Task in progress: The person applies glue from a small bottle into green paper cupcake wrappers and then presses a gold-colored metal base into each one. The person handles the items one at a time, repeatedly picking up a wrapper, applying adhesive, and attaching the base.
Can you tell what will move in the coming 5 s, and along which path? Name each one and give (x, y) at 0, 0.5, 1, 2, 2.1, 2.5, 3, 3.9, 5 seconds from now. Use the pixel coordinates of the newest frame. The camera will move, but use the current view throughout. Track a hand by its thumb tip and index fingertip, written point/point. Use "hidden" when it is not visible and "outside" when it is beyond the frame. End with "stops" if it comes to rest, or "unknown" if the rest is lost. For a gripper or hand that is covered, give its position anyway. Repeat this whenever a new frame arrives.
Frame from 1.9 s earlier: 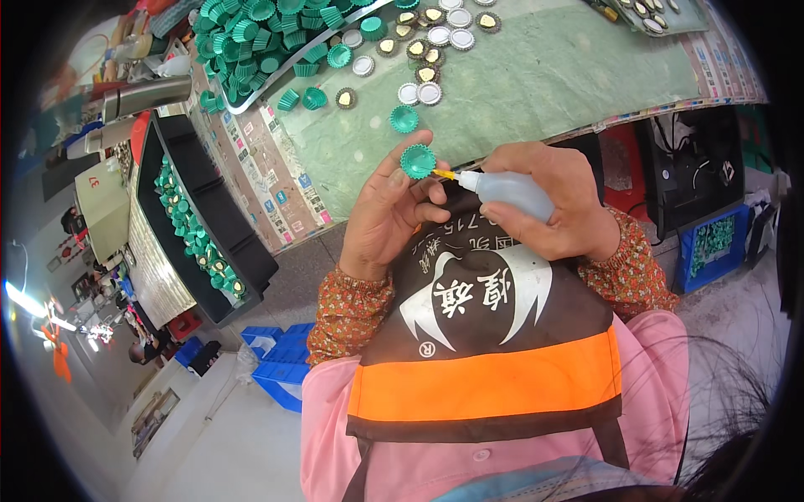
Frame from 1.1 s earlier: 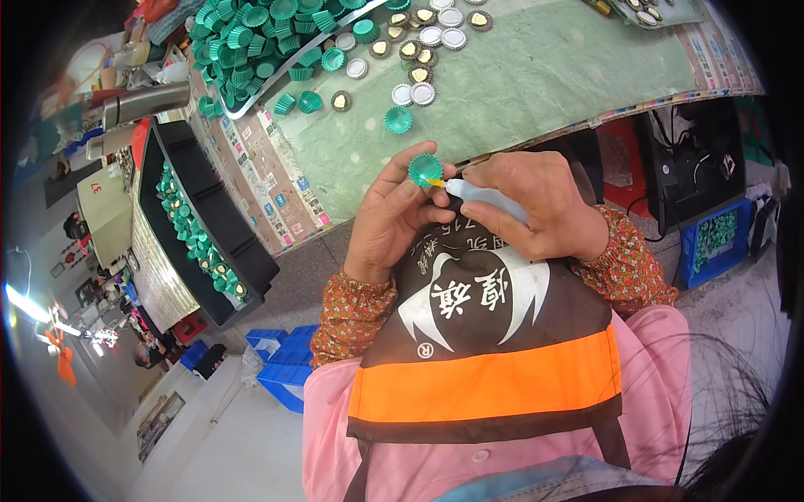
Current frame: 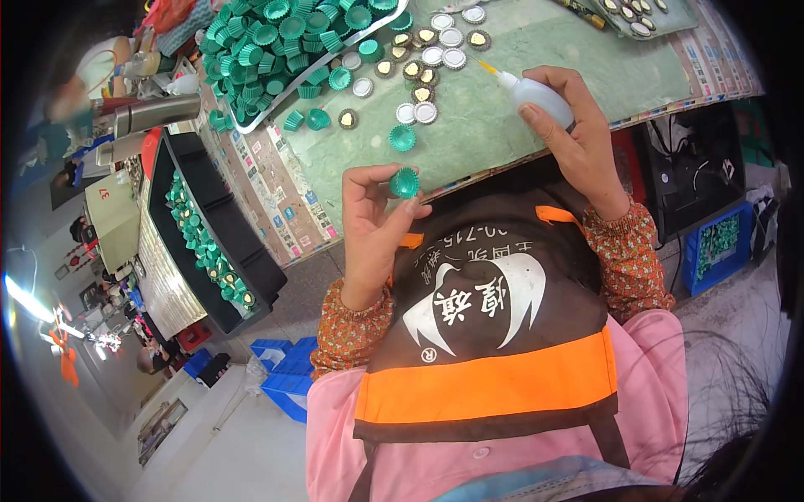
small glue bottle with yellow nozzle: (539, 100) (544, 18) (546, 21) (550, 27) stops
green cupcake wrapper: (404, 183) (380, 175) (390, 167) (404, 177) (408, 178) (411, 179) (418, 188) (429, 194) (436, 197)
round gold-centered base with white underside: (474, 15) (474, 15) (474, 15) (474, 15) (502, 107) (488, 128) (429, 190) (433, 192) (437, 202)
left hand: (413, 199)/(391, 169) (389, 194)/(367, 152) (386, 181)/(390, 142) (390, 188)/(406, 151) (393, 188)/(406, 151) (393, 190)/(415, 158) (406, 193)/(425, 163) (418, 196)/(434, 167) (435, 202)/(435, 184)
right hand: (528, 109)/(532, 81) (535, 26)/(540, 4) (505, 23)/(500, 13) (526, 101)/(515, 90) (523, 110)/(509, 98) (505, 141)/(497, 115) (450, 208)/(437, 176) (455, 209)/(437, 175) (451, 205)/(461, 196)

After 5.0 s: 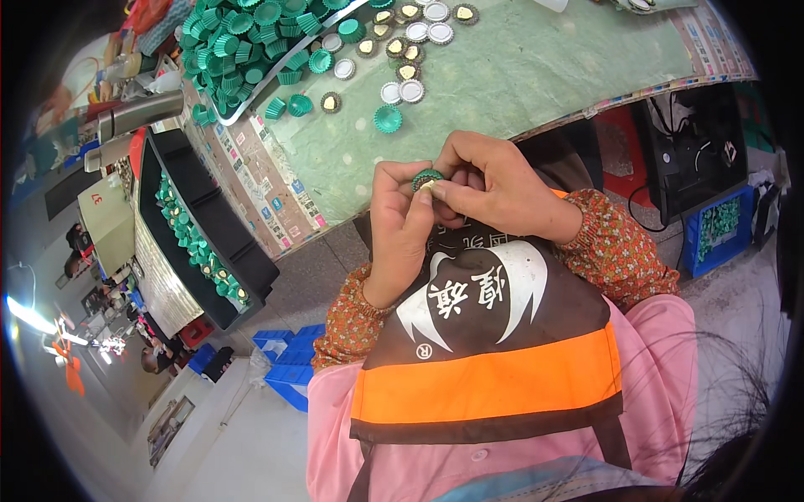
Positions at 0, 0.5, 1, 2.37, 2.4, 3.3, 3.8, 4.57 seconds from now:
small glue bottle with yellow nozzle: (551, 3) (551, 3) (551, 3) (452, 113) (454, 114) (479, 178) (457, 141) (487, 193)
green cupcake wrapper: (427, 179) (426, 177) (254, 188) hidden hidden hidden hidden hidden
green cupcake wrapper: (299, 104) (299, 104) (299, 104) (432, 154) (432, 155) (401, 161) (438, 179) (413, 166)
round gold-centered base with white underside: (428, 184) (427, 181) (255, 194) hidden hidden hidden hidden hidden
left hand: (426, 185)/(425, 166) (423, 182)/(425, 169) (247, 202)/(255, 181) (425, 160)/(424, 129) (428, 163)/(427, 130) (392, 176)/(400, 128) (443, 195)/(432, 157) (401, 181)/(415, 139)
right hand: (443, 188)/(454, 177) (442, 183)/(453, 178) (470, 120)/(471, 101) (434, 145)/(442, 115) (435, 145)/(445, 117) (470, 196)/(471, 152) (445, 166)/(449, 109) (478, 206)/(472, 168)

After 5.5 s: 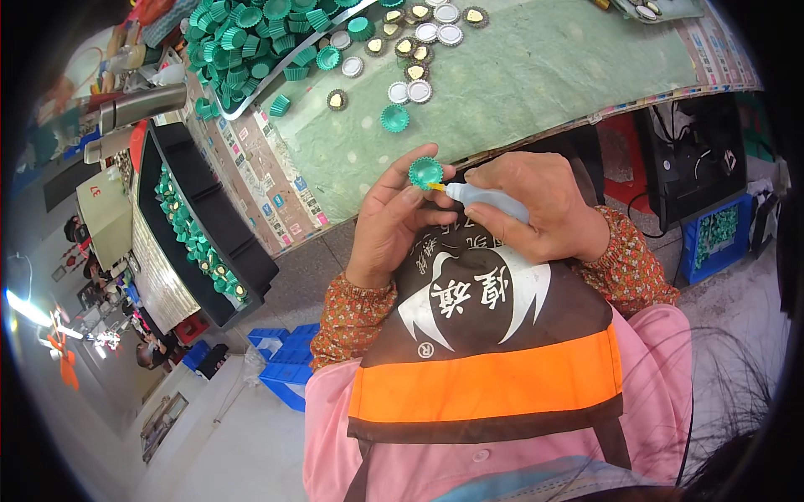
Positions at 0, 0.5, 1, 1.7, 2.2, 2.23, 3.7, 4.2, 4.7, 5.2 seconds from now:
small glue bottle with yellow nozzle: (491, 203) (527, 140) (545, 66) outside hidden hidden (555, 1) stops
green cupcake wrapper: (425, 173) (411, 168) (396, 162) (370, 149) (386, 150) (384, 151) (416, 172) (421, 173) (424, 174) (432, 173)
round gold-centered base with white underside: (475, 18) (475, 18) (475, 18) (475, 18) (485, 25) (489, 29) (424, 171) (426, 173) (428, 174) (431, 179)
left hand: (417, 185)/(428, 147) (398, 177)/(415, 154) (407, 179)/(388, 143) (368, 166)/(363, 123) (374, 163)/(384, 123) (374, 164)/(384, 125) (403, 177)/(420, 143) (410, 179)/(424, 145) (419, 184)/(429, 150) (425, 180)/(423, 160)
right hand: (479, 211)/(480, 184) (514, 147)/(518, 124) (536, 77)/(538, 54) outside (508, 30)/(499, 2) (505, 36)/(505, 11) (444, 194)/(431, 157) (447, 198)/(438, 163) (448, 195)/(436, 160) (452, 188)/(453, 164)

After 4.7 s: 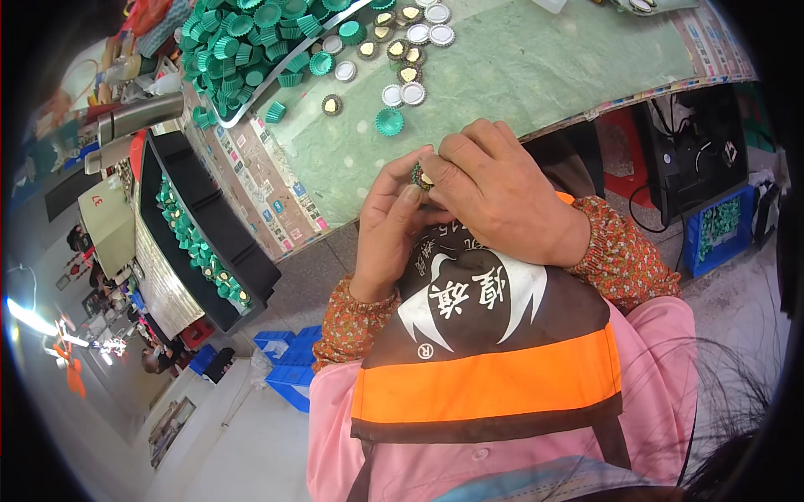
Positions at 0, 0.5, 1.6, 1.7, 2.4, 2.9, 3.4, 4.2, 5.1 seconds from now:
small glue bottle with yellow nozzle: (550, 4) (550, 4) (550, 4) (550, 4) outside (458, 95) (471, 129) (486, 195) (480, 196)
green cupcake wrapper: (421, 177) (428, 175) (362, 181) (261, 193) hidden hidden hidden hidden hidden
green cupcake wrapper: (275, 112) (275, 112) (275, 112) (275, 112) (272, 110) (427, 161) (436, 158) (400, 164) (412, 168)
round gold-centered base with white underside: (425, 177) (428, 182) (360, 185) (260, 198) hidden hidden hidden hidden hidden
left hand: (416, 187)/(425, 152) (422, 182)/(419, 162) (355, 182)/(359, 167) (251, 209)/(257, 190) (277, 119)/(266, 115) (415, 178)/(417, 163) (439, 178)/(428, 135) (387, 180)/(402, 135) (396, 178)/(415, 147)
right hand: (445, 197)/(432, 163) (449, 190)/(449, 166) (438, 158)/(445, 149) (482, 88)/(483, 75) outside (436, 124)/(444, 97) (443, 151)/(456, 119) (470, 206)/(468, 169) (461, 209)/(467, 173)

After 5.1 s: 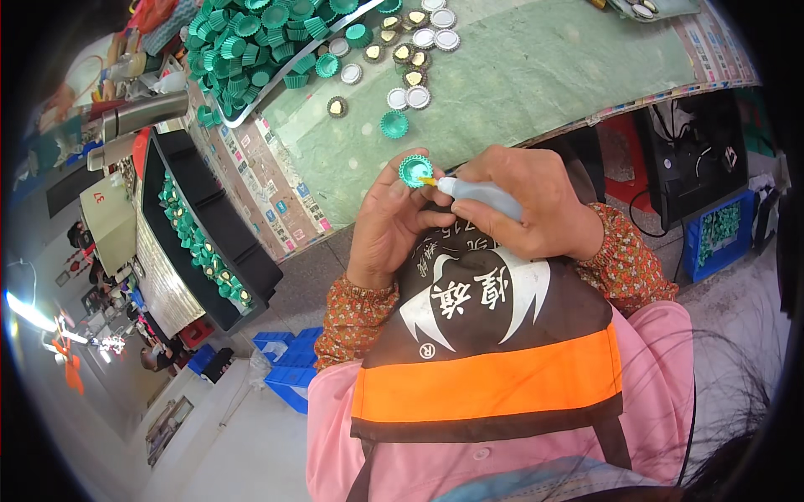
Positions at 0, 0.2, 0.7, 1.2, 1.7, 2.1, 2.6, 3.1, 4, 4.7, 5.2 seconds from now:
small glue bottle with yellow nozzle: (484, 198) (505, 164) (540, 70) (535, 2) stops
green cupcake wrapper: (416, 171) (406, 170) (395, 163) (363, 159) (334, 162) (343, 165) (376, 169) (390, 166) (412, 183) (414, 187) (421, 184)
round gold-centered base with white underside: (446, 40) (446, 40) (446, 40) (446, 40) (446, 40) (444, 39) (476, 82) (473, 84) (419, 181) (422, 189) (423, 191)
left hand: (400, 181)/(419, 151) (386, 176)/(416, 158) (396, 179)/(383, 145) (369, 181)/(348, 139) (332, 182)/(330, 139) (339, 181)/(342, 140) (361, 181)/(381, 143) (372, 176)/(391, 141) (400, 183)/(421, 154) (421, 189)/(425, 165) (422, 188)/(422, 172)
right hand: (465, 211)/(471, 177) (484, 174)/(492, 146) (527, 82)/(530, 50) (527, 15)/outside (512, 14)/outside (465, 48)/(447, 36) (504, 78)/(488, 59) (487, 94)/(479, 71) (444, 205)/(432, 172) (440, 203)/(430, 177) (439, 188)/(447, 178)

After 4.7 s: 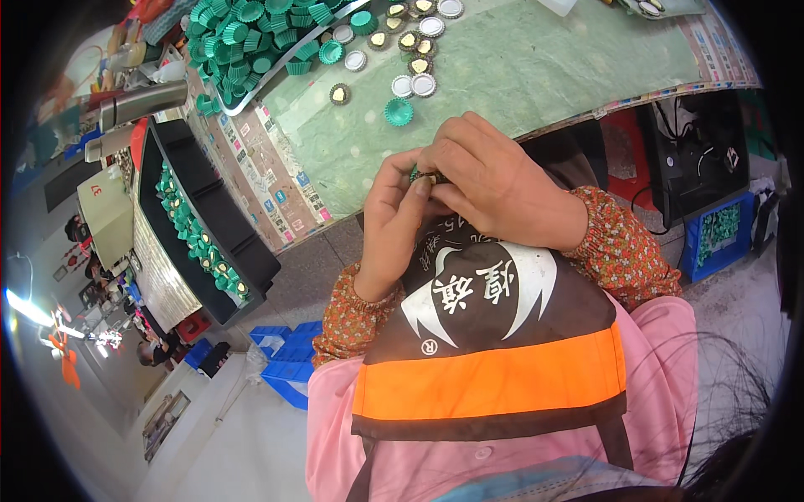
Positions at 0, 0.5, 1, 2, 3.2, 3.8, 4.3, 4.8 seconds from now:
small glue bottle with yellow nozzle: (558, 5) (558, 5) (558, 5) (532, 25) (493, 142) (483, 188) (485, 183) (529, 107)
green cupcake wrapper: (418, 174) (425, 173) (289, 167) hidden hidden hidden hidden hidden
green cupcake wrapper: (330, 51) (330, 51) (330, 51) (368, 70) (402, 152) (408, 161) (411, 160) (399, 163)
round gold-centered base with white underside: (426, 178) (426, 180) (289, 173) hidden hidden hidden hidden hidden
left hand: (425, 179)/(429, 154) (425, 177)/(426, 161) (277, 183)/(285, 159) (374, 97)/(369, 83) (388, 165)/(405, 126) (389, 170)/(412, 132) (393, 169)/(418, 139) (387, 173)/(399, 154)
right hand: (444, 192)/(435, 165) (443, 177)/(452, 168) (507, 77)/(508, 55) (523, 47)/(519, 27) (480, 158)/(480, 117) (470, 202)/(466, 168) (471, 196)/(472, 165) (512, 114)/(511, 89)

